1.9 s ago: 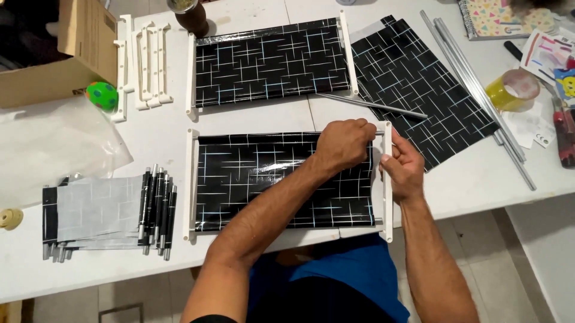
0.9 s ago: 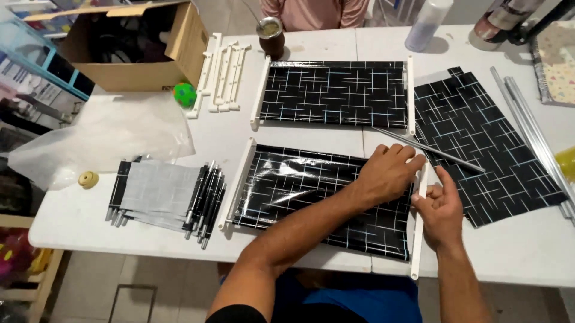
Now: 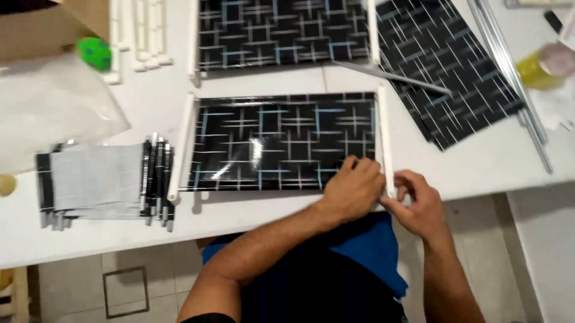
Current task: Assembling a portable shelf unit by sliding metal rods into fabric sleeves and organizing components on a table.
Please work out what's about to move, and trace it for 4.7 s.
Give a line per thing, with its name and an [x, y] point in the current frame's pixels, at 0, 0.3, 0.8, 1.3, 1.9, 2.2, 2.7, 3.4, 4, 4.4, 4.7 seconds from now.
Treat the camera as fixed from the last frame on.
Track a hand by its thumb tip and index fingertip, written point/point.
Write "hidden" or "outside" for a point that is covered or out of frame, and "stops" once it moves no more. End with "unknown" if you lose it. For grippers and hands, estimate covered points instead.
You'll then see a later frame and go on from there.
black patterned shelf panel: [283, 142] [285, 139] [292, 140] [296, 143] [288, 145] [289, 145] [288, 144] [279, 157] [288, 154] [291, 151] [291, 149]
white plastic side bracket: [385, 141] [386, 132] [393, 135] [392, 131] [391, 131] [391, 129] [390, 131] [379, 128] [382, 119] [386, 114] [387, 114]
left hand: [380, 190]/[377, 183] [383, 178]/[375, 176] [394, 182]/[386, 178] [192, 100]/[194, 16] [380, 183]/[378, 174] [385, 183]/[381, 177] [381, 182]/[381, 176] [380, 174]/[378, 173] [394, 172]/[387, 175] stops
right hand: [383, 200]/[395, 173] [389, 191]/[402, 170] [395, 188]/[411, 164] [393, 186]/[410, 162] [395, 188]/[408, 160] [395, 190]/[408, 161] [393, 194]/[404, 162] [396, 185]/[404, 167] [397, 181]/[402, 163] [401, 176]/[404, 159] [401, 178]/[405, 161]

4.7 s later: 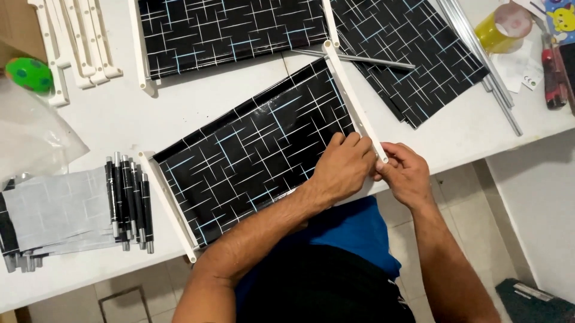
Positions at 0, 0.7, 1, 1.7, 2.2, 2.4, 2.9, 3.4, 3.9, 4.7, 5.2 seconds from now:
black patterned shelf panel: [263, 151] [265, 152] [263, 145] [261, 145] [268, 148] [273, 150] [277, 162] [273, 144] [271, 145] [276, 138] [274, 150]
white plastic side bracket: [355, 101] [357, 103] [359, 102] [355, 110] [358, 119] [380, 120] [388, 128] [375, 106] [372, 106] [375, 103] [382, 108]
left hand: [372, 160]/[365, 162] [376, 159]/[369, 161] [374, 157]/[366, 161] [351, 183]/[355, 151] [178, 200]/[156, 184] [164, 202]/[156, 181] [151, 199]/[171, 204] [158, 178]/[177, 183] [159, 182]/[175, 184] [162, 171]/[176, 181] [146, 197]/[158, 196]
right hand: [377, 164]/[379, 146] [382, 160]/[382, 145] [381, 162]/[381, 145] [373, 171]/[375, 150] [365, 127]/[370, 111] [384, 130]/[378, 119] [398, 129]/[395, 155] [383, 108]/[381, 108] [384, 110]/[372, 118] [383, 106]/[379, 118] [390, 126]/[382, 131]

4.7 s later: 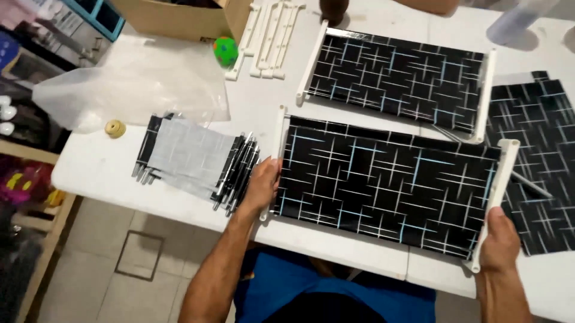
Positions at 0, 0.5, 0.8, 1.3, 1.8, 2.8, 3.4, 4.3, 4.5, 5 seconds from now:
black patterned shelf panel: [385, 185] [389, 194] [390, 234] [411, 272] [400, 259] [385, 175] [407, 85] [414, 81] stops
white plastic side bracket: [494, 203] [513, 211] [530, 262] hidden hidden [518, 188] [509, 105] [511, 96] stops
mate cup with metal straw: [333, 9] [333, 9] [333, 9] [333, 9] [333, 9] [333, 9] [333, 9] [333, 9] [333, 9] outside
left hand: [276, 159]/[280, 173] [263, 174]/[271, 178] [213, 176]/[253, 145] [228, 211]/[242, 222] [239, 206]/[251, 216] [275, 174]/[281, 168] [293, 180]/[298, 170] [313, 84]/[308, 89] [340, 23]/[319, 4] outside
right hand: [496, 209]/[484, 217] [505, 233]/[491, 232] outside outside outside [487, 223]/[486, 216] [493, 133]/[500, 120] [443, 264]/[468, 248] [447, 253]/[466, 246] [457, 269]/[468, 257]

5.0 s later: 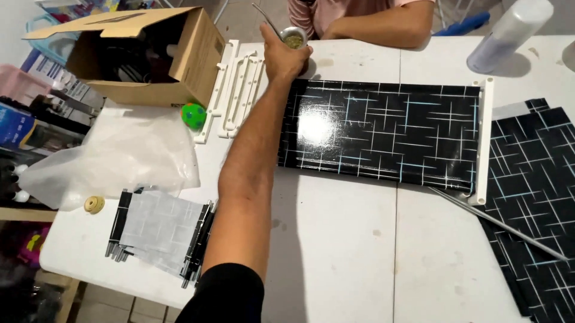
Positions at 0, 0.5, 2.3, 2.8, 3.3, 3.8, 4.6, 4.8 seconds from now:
mate cup with metal straw: [293, 45] [273, 24] [334, 280] outside outside outside [357, 312] [357, 263]
left hand: [309, 47]/[262, 24] [290, 27]/outside [326, 315]/[316, 260] [301, 301]/[313, 286] [304, 301]/[315, 294] [307, 301]/[317, 294] [308, 303]/[314, 286] [337, 316]/[328, 241]
right hand: [480, 316]/[494, 299] outside/[455, 316] unknown

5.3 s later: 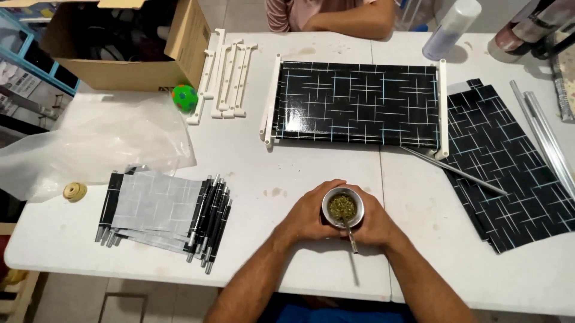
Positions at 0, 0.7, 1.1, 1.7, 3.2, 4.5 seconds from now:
mate cup with metal straw: [342, 209] [341, 205] [340, 205] [333, 206] [334, 206] [220, 155]
pair of white plastic brackets: [234, 79] [234, 79] [234, 79] [232, 81] [233, 164] [224, 240]
left hand: [348, 239]/[346, 181] [319, 216]/[331, 173] [248, 128]/[240, 111] [244, 124]/[237, 116] [254, 214]/[253, 197] [255, 279]/[255, 273]
right hand: [332, 240]/[333, 191] [325, 241]/[329, 189] [359, 207]/[360, 184] [316, 242]/[333, 193] [323, 241]/[329, 198] [226, 195]/[237, 148]

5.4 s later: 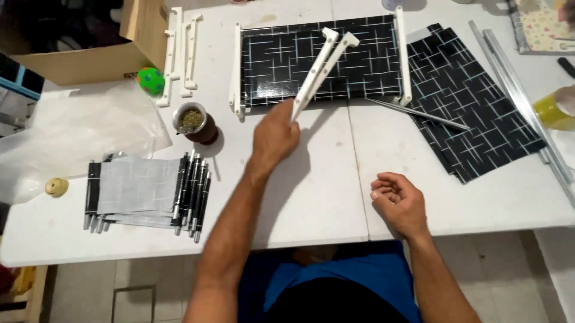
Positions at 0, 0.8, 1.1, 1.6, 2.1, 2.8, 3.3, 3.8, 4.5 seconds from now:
black patterned fabric sheet with grey back: [469, 103] [469, 103] [469, 103] [460, 103] outside [318, 181] [320, 205] [306, 220] [299, 213]
metal rod: [419, 113] [419, 113] [419, 113] [419, 113] [419, 113] [419, 113] [419, 113] [399, 117] [473, 161]
left hand: [294, 126]/[295, 103] [329, 170]/[323, 150] [327, 171]/[322, 152] [325, 172]/[322, 152] [324, 172]/[322, 151] [258, 205]/[242, 170] [323, 244]/[315, 211] [377, 200]/[375, 170] [376, 188]/[380, 176]
right hand: [370, 195]/[378, 174] [520, 148]/[542, 138] [517, 145]/[534, 142] [534, 135]/[544, 136] outside [364, 250]/[364, 262] [417, 129]/[427, 116] [423, 124]/[422, 132] [530, 198]/[526, 189]

